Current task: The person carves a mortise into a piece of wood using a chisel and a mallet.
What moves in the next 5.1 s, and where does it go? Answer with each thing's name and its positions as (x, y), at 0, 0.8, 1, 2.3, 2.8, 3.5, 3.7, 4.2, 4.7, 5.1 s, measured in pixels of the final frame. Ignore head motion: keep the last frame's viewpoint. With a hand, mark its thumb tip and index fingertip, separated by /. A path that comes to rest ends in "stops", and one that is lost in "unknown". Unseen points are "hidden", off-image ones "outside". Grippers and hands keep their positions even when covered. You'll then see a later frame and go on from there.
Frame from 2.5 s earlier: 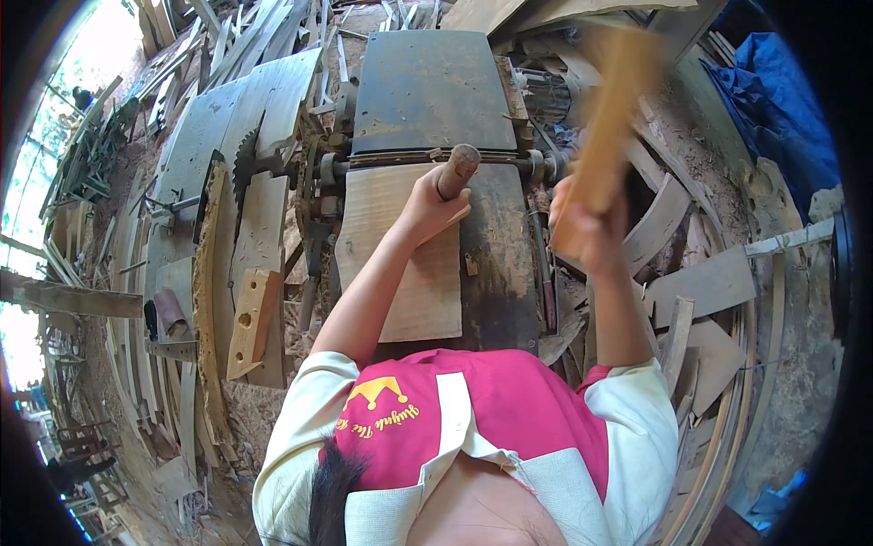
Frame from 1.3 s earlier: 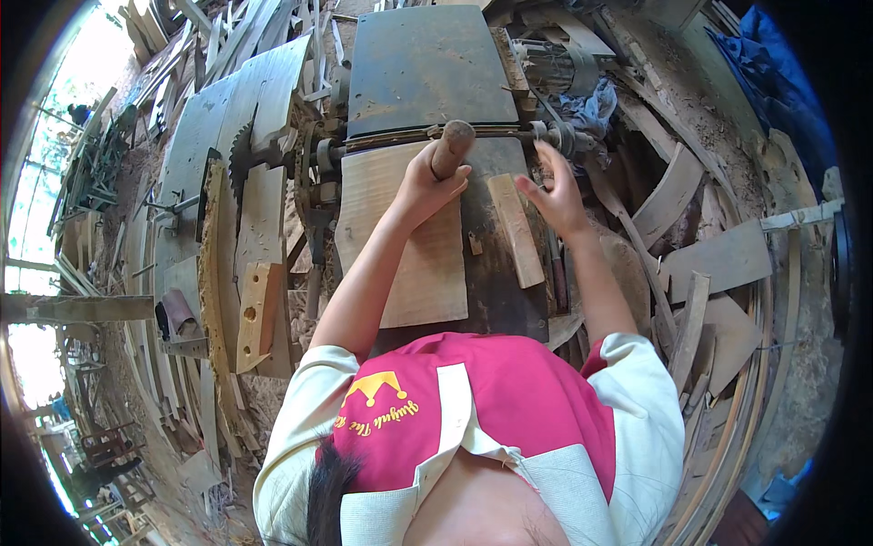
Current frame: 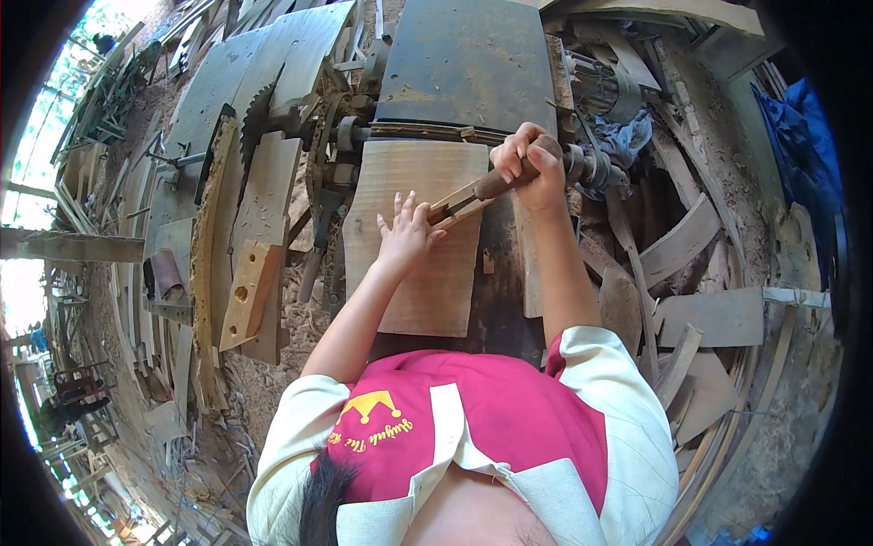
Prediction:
wood-handled chisel: (495, 183) (510, 182) (510, 186) (470, 207) (473, 206) (471, 206) (478, 202) (489, 181) stops
small wooden block with rectangular mortise: (456, 207) (459, 208) (460, 210) (464, 224) (464, 222) (463, 220) (465, 220) (469, 231) stops
right hand: (528, 147)/(520, 154) (581, 141)/(563, 151) (583, 146)/(563, 156) (479, 182)/(480, 187) (478, 185)/(479, 185) (467, 180)/(470, 183) (466, 178)/(467, 182) (527, 188)/(547, 155) (521, 283)/(551, 273) (522, 282)/(548, 272)

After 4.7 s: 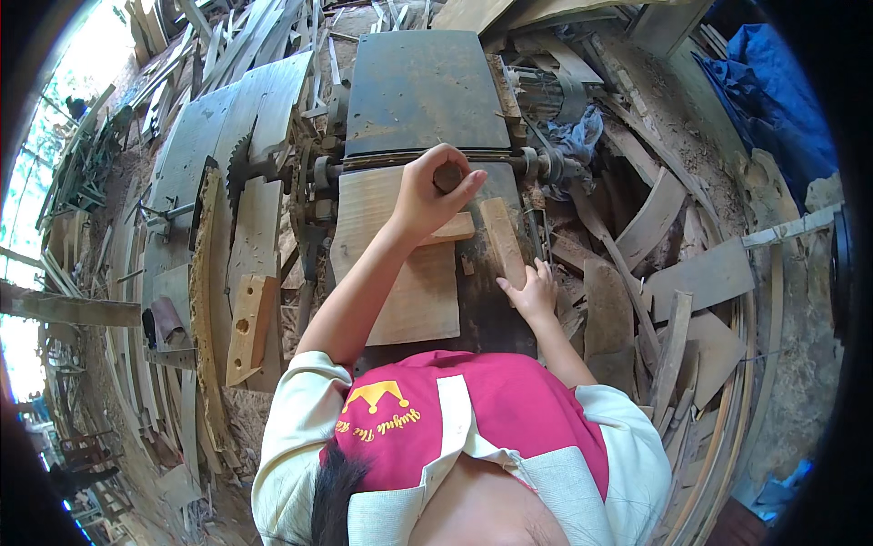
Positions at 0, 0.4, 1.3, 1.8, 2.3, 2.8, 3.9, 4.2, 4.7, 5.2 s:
wood-handled chisel: (447, 179) (447, 176) (446, 180) (444, 176) (460, 185) (460, 189) (466, 183) (444, 191) (442, 183) (462, 175)
plain wooden block mallet: (503, 246) (503, 244) (530, 192) (572, 165) (637, 164) (502, 183) (508, 256) stops
left hand: (483, 175)/(465, 175) (475, 172)/(463, 176) (470, 182)/(455, 179) (470, 183)/(459, 173) (479, 189)/(469, 179) (481, 191)/(473, 176) (479, 203)/(466, 180) (426, 246)/(411, 219) stops
right hand: (503, 281)/(530, 267) (504, 281)/(527, 267) (556, 256)/(565, 222) (585, 239)/(590, 201) (576, 236)/(577, 195) (544, 241)/(554, 214) (451, 178)/(457, 157) (451, 128)/(452, 146) (462, 107)/(454, 132) (497, 102)/(487, 120)

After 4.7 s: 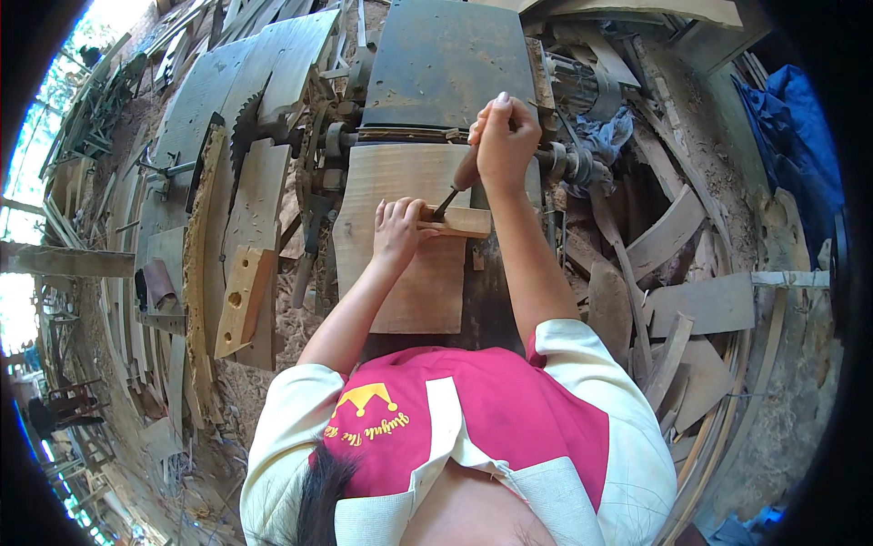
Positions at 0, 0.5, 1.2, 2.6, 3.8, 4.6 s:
wood-handled chisel: (465, 175) (488, 167) (507, 200) (412, 193) (231, 263) (231, 263)
small wooden block with rectangular mortise: (453, 221) (455, 220) (455, 221) (215, 275) (210, 285) (210, 285)
left hand: (434, 231)/(422, 204) (437, 230)/(423, 204) (437, 234)/(421, 207) (209, 301)/(234, 295) (208, 373)/(205, 371) (280, 340)/(226, 323)
right hand: (500, 94)/(487, 121) (538, 94)/(524, 112) (582, 161)/(571, 172) (498, 137)/(478, 161) (252, 276)/(252, 264) (350, 275)/(351, 260)

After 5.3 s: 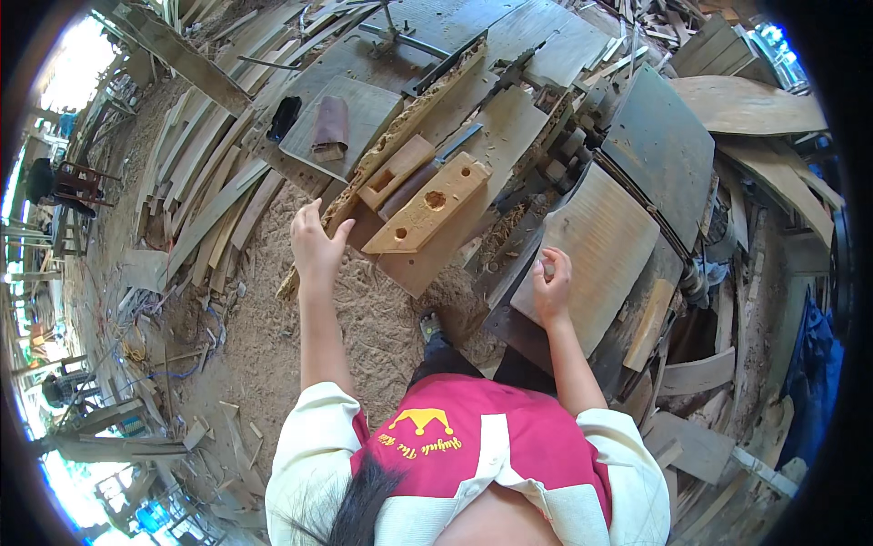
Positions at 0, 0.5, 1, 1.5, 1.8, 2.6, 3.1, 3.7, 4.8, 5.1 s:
long rough-edged wooden strip: (375, 157) (380, 153) (375, 143) (477, 170) (545, 241) (568, 260) (557, 253) (558, 251) (553, 257) (550, 258)
thin dark saw blade: hidden hidden hidden hidden hidden hidden (640, 352) (652, 350) (662, 327) (659, 335)
left hand: (352, 224)/(322, 200) (334, 220)/(323, 211) (319, 226)/(310, 217) (361, 224)/(360, 207) (453, 211)/(460, 200) (537, 248)/(537, 228) (625, 330)/(642, 301) (624, 333)/(634, 304) (631, 324)/(628, 306) (625, 322)/(620, 303)
right hand: (539, 264)/(544, 253) (538, 264)/(542, 254) (536, 261)/(540, 250) (552, 246)/(550, 236) (633, 289)/(604, 257) (617, 342)/(607, 336) (626, 370)/(625, 372) (639, 371)/(642, 375) (649, 352)/(644, 354) (644, 352)/(640, 354)

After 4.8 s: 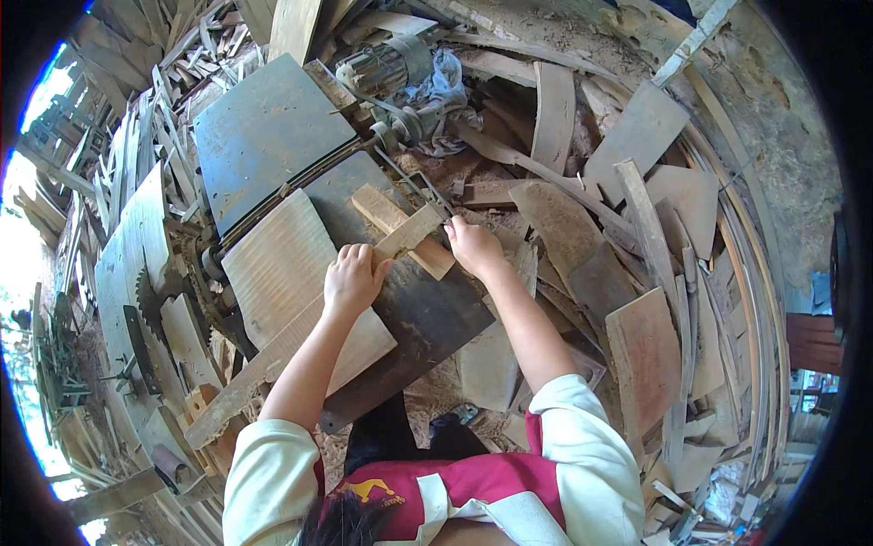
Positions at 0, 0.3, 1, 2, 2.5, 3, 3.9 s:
long rough-edged wooden strip: (303, 328) (304, 332) (290, 355) (298, 343) stops
thin dark saw blade: (426, 199) (433, 206) (410, 228) (451, 280) (415, 223) (426, 240) (451, 273)
left hand: (389, 261)/(369, 258) (383, 270)/(363, 268) (401, 259)/(369, 238) (412, 260)/(390, 236) stops
right hand: (450, 226)/(457, 229) (446, 234)/(452, 236) (430, 263)/(439, 266) (478, 324)/(484, 322) (442, 263)/(448, 265) (462, 288)/(468, 290) (485, 318)/(494, 320)

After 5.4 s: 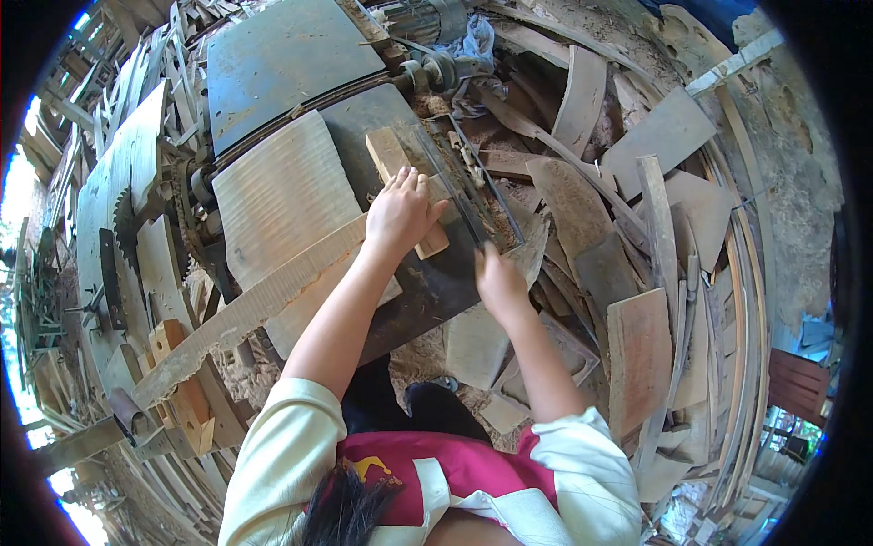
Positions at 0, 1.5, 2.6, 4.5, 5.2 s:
long rough-edged wooden strip: (277, 289) (283, 283) (283, 278) (287, 272) (283, 281)
thin dark saw blade: (452, 194) (448, 179) (443, 170) (476, 225) (474, 232)
right hand: (481, 255)/(488, 255) (472, 232)/(477, 235) (465, 224)/(468, 227) (498, 288)/(504, 290) (498, 287)/(503, 289)

